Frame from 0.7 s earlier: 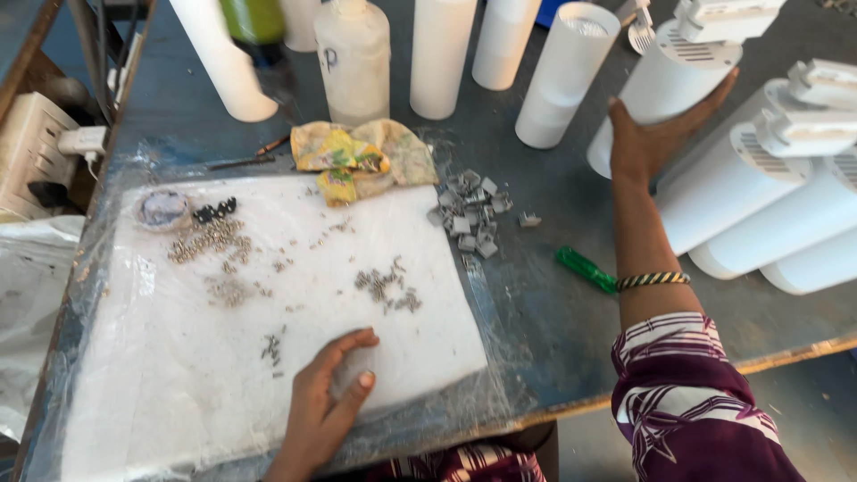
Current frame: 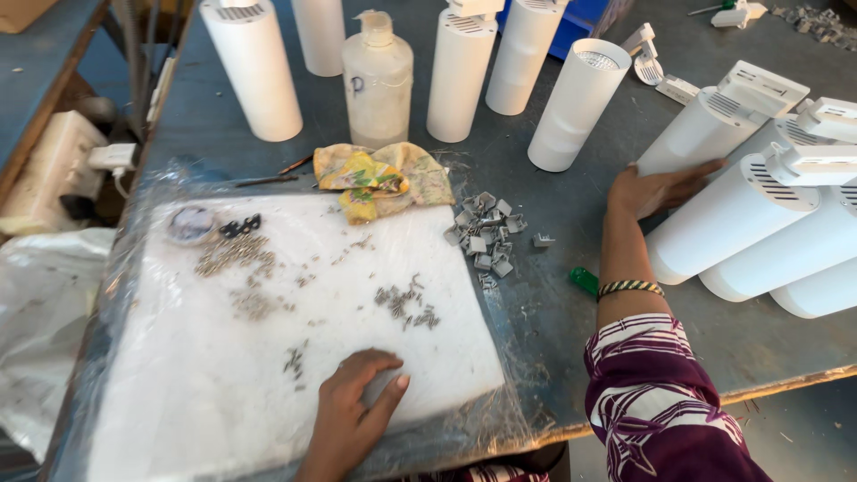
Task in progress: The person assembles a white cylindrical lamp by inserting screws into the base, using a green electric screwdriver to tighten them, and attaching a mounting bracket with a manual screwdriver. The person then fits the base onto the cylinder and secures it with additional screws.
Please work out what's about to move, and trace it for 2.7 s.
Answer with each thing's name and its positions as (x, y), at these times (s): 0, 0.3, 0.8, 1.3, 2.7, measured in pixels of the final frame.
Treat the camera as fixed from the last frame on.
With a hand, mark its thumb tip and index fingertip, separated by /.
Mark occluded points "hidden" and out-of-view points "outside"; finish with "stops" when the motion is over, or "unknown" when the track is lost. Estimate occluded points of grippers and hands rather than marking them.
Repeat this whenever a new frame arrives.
white cylindrical lamp with mounting bracket: (704, 131) (690, 147) (694, 215) (694, 215) hidden
left hand: (400, 380)/(394, 368) (403, 361)/(393, 351) (102, 376)/(95, 382) outside outside/(546, 477)
right hand: (633, 155)/(762, 147) (580, 175)/(685, 147) (523, 423)/(536, 347) (519, 401)/(492, 352) (505, 414)/(486, 348)

